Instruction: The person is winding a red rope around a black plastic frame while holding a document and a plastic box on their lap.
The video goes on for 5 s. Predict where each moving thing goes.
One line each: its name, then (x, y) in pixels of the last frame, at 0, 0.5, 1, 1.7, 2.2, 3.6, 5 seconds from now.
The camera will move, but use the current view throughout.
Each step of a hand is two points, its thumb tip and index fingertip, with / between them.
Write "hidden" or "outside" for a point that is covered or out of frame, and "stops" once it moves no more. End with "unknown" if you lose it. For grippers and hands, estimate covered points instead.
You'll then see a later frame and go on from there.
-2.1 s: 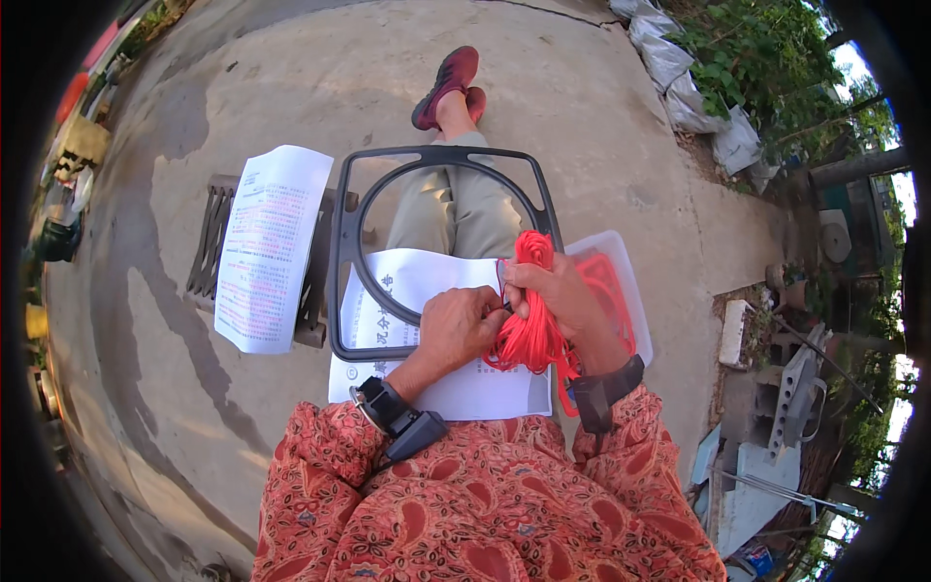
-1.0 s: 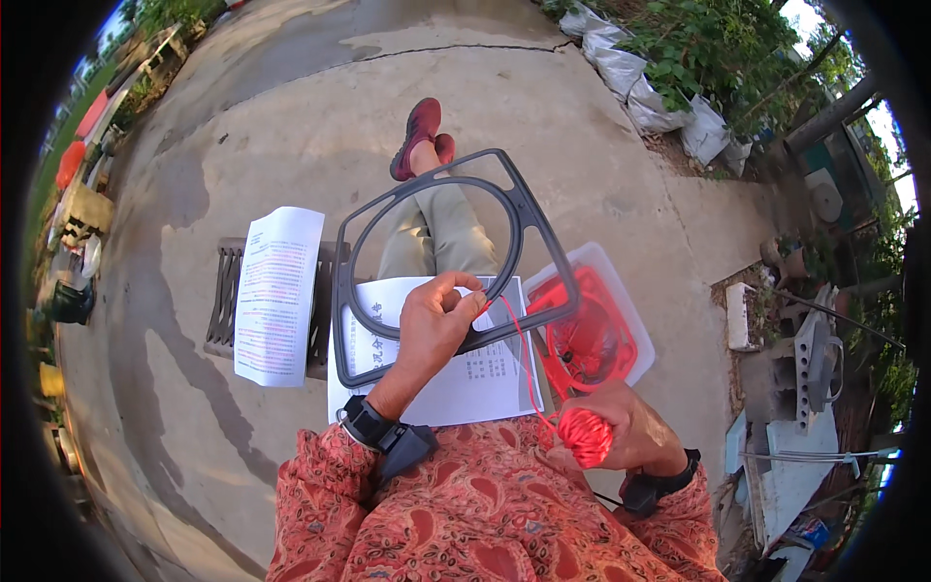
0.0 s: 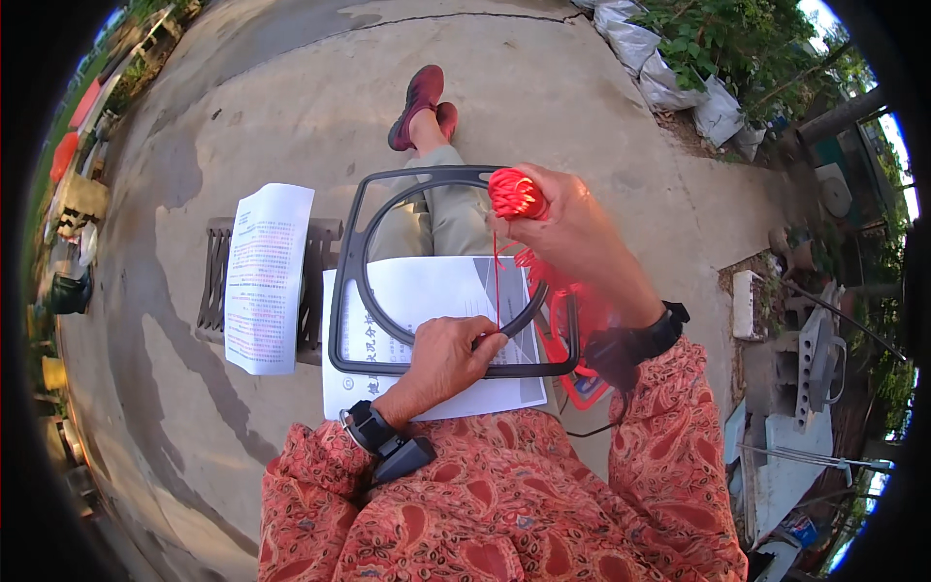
black plastic frame with inner ring: (452, 265) (448, 267) (421, 254) (399, 253) (432, 260) (458, 246) (431, 257)
bundle of red rope: (524, 211) (468, 253) (473, 278) (477, 288) (493, 296) (593, 267) (478, 295)
left hand: (501, 341)/(490, 336) (498, 374)/(484, 368) (472, 340)/(463, 327) (447, 326)/(438, 328) (481, 325)/(471, 325) (510, 326)/(497, 319) (470, 348)/(462, 337)
right hand: (494, 221)/(505, 200) (463, 290)/(457, 292) (499, 326)/(494, 318) (487, 342)/(457, 338) (515, 343)/(504, 315) (623, 133)/(566, 143) (500, 363)/(476, 360)

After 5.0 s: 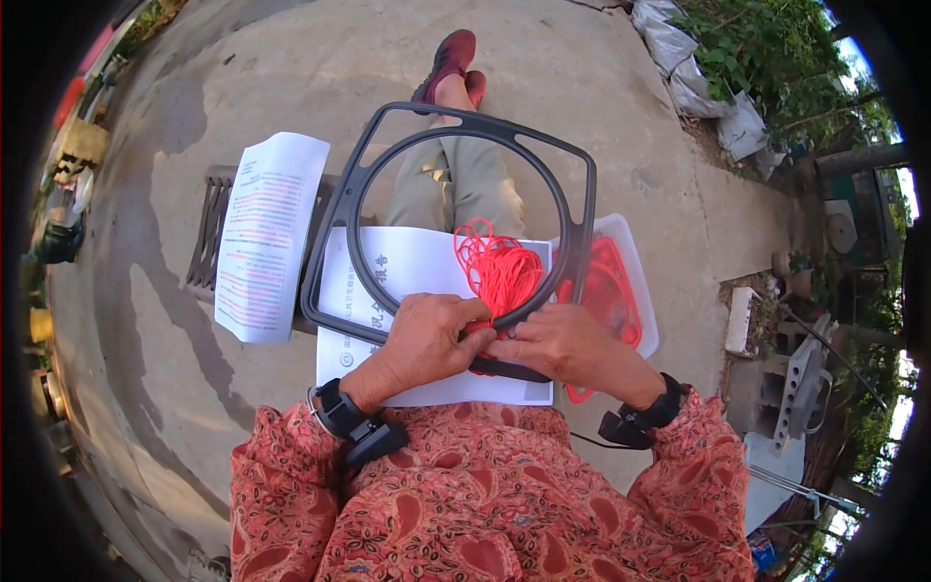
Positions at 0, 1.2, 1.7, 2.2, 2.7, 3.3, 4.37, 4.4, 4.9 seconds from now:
black plastic frame with inner ring: (458, 233) (477, 227) (479, 223) (483, 228) (486, 236) (490, 248) (516, 232) (510, 230) (443, 239)
bundle of red rope: (503, 281) (594, 386) (581, 418) (561, 412) (564, 315) (509, 257) (529, 324) (530, 319) (521, 306)
left hand: (489, 336)/(480, 323) (520, 301)/(510, 293) (521, 303)/(515, 290) (523, 324)/(522, 306) (529, 330)/(518, 320) (517, 358)/(510, 349) (521, 379)/(512, 368) (521, 372)/(511, 361) (484, 333)/(471, 323)
right hand: (518, 355)/(493, 349) (634, 368)/(612, 354) (609, 364)/(570, 351) (543, 395)/(549, 388) (532, 314)/(548, 314) (494, 267)/(487, 239) (478, 323)/(461, 304) (478, 314)/(464, 296) (515, 363)/(488, 352)

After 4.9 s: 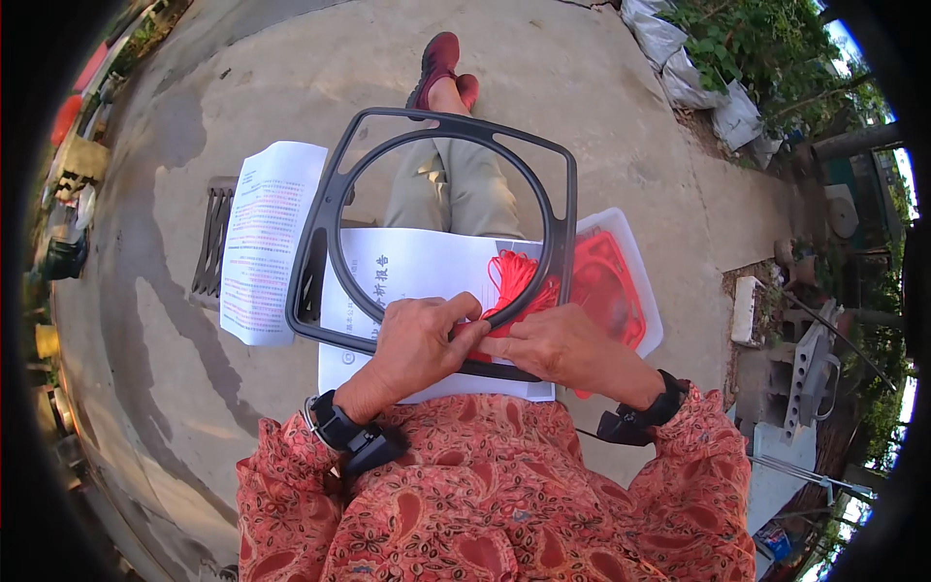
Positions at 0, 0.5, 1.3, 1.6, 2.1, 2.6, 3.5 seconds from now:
black plastic frame with inner ring: (439, 236) (434, 227) (498, 223) (499, 224) (493, 226) (499, 215) (446, 220)
bundle of red rope: (519, 298) (514, 303) (603, 376) (581, 383) (628, 263) (604, 226) (507, 295)
left hand: (483, 327)/(470, 317) (478, 314)/(464, 307) (542, 306)/(538, 294) (539, 324)/(536, 302) (537, 328)/(522, 311) (525, 372)/(515, 360) (481, 350)/(465, 340)
right hand: (516, 356)/(488, 345) (512, 339)/(496, 317) (635, 363)/(602, 344) (630, 366)/(594, 353) (666, 279)/(654, 229) (621, 142)/(589, 127) (509, 313)/(502, 309)

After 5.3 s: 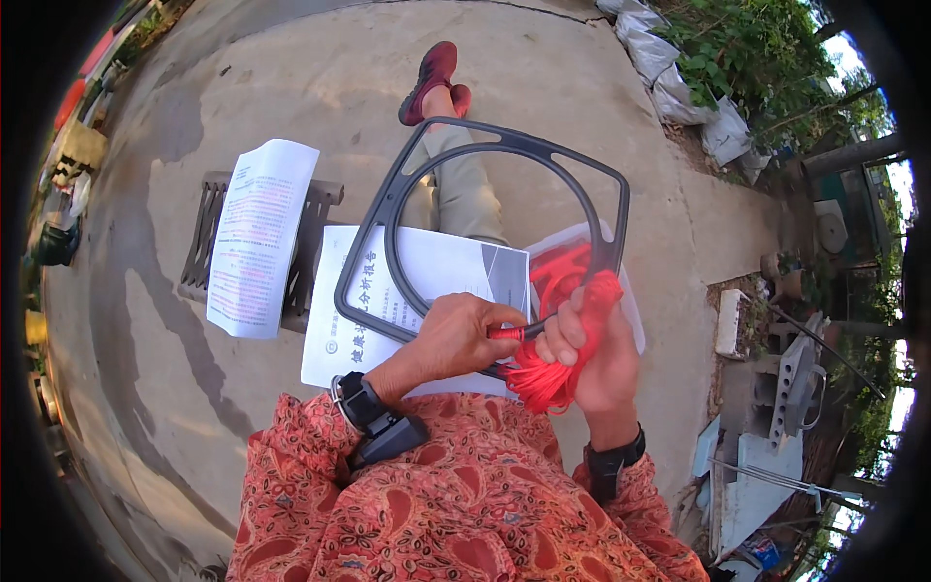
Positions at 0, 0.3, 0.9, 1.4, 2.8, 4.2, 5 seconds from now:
black plastic frame with inner ring: (492, 244) (475, 232) (467, 220) (458, 206) (462, 254) (494, 183) (466, 221)
bundle of red rope: (567, 349) (573, 359) (760, 351) (717, 360) (609, 297) (627, 333) (631, 374)
left hand: (519, 344)/(520, 323) (516, 319)/(511, 306) (523, 292)/(515, 290) (508, 261)/(505, 263) (558, 256)/(562, 275) (588, 299)/(590, 293) (523, 303)/(520, 307)
right hand: (628, 302)/(582, 303) (600, 353)/(602, 322) (824, 436)/(810, 396) (739, 315)/(738, 319) (617, 249)/(593, 242) (640, 289)/(624, 290) (593, 366)/(604, 366)

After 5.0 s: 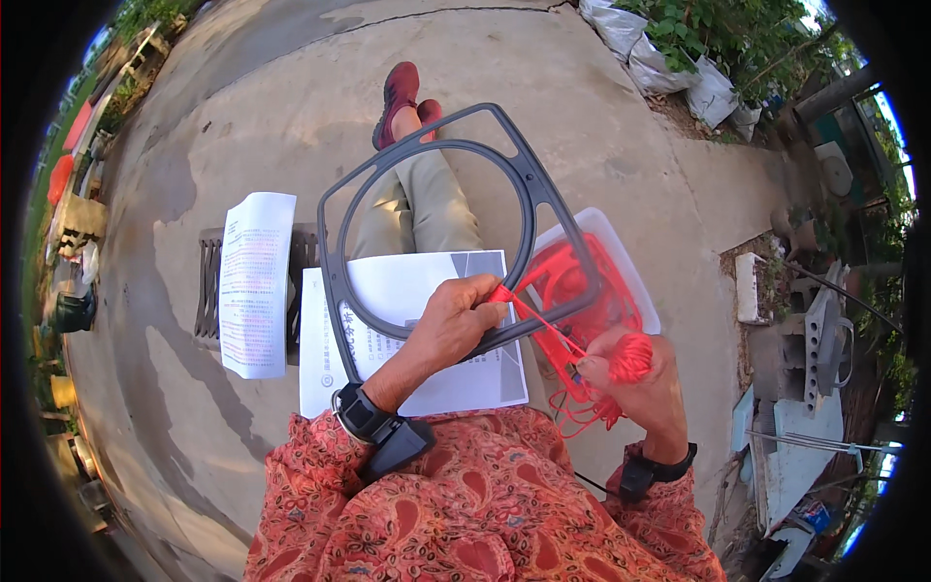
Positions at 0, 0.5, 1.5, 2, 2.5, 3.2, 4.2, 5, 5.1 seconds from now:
black plastic frame with inner ring: (433, 240) (439, 260) (439, 263) (415, 265) (389, 283) (429, 266) (402, 272) (400, 274) (400, 266)
bundle of red rope: (618, 371) (593, 295) (490, 222) (433, 202) (434, 257) (467, 263) (444, 280) (461, 271) (453, 288)
left hand: (502, 311)/(502, 315) (505, 317)/(499, 321) (504, 329)/(491, 335) (477, 351)/(463, 360) (442, 384)/(428, 386) (480, 363)/(465, 365) (447, 367)/(434, 370) (441, 381)/(428, 382) (440, 369)/(427, 370)
right hand: (577, 367)/(589, 366) (561, 288)/(579, 287) (454, 226)/(477, 214) (437, 222)/(422, 190) (406, 270)/(399, 246) (456, 268)/(447, 258) (452, 303)/(438, 301) (463, 302)/(458, 294) (461, 321)/(454, 316)

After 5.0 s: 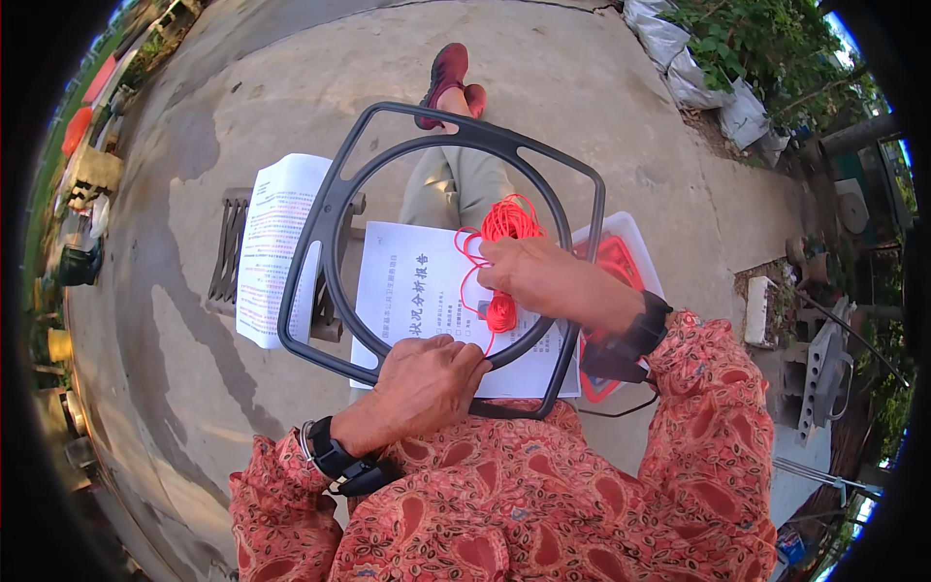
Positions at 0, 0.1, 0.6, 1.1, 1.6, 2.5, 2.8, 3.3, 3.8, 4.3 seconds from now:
black plastic frame with inner ring: (448, 255) (448, 246) (431, 245) (440, 249) (465, 249) (463, 258) (458, 241) (453, 233) (434, 228) (436, 239)
bundle of red rope: (506, 259) (497, 275) (493, 285) (533, 317) (644, 386) (513, 208) (502, 296) (518, 293) (522, 286) (514, 335)
left hand: (480, 368)/(465, 368) (479, 356)/(465, 356) (470, 329)/(453, 335) (483, 319)/(466, 326) (509, 313)/(511, 302) (509, 354)/(493, 342) (504, 373)/(487, 363) (494, 351)/(479, 340) (486, 321)/(467, 313) (493, 320)/(476, 313)
right hand: (505, 290)/(500, 282) (502, 309)/(494, 303) (499, 354)/(481, 347) (546, 324)/(535, 310) (722, 318)/(657, 324) (481, 233)/(496, 182) (506, 314)/(481, 289) (503, 298)/(487, 296) (515, 345)/(501, 332) (533, 360)/(528, 344)

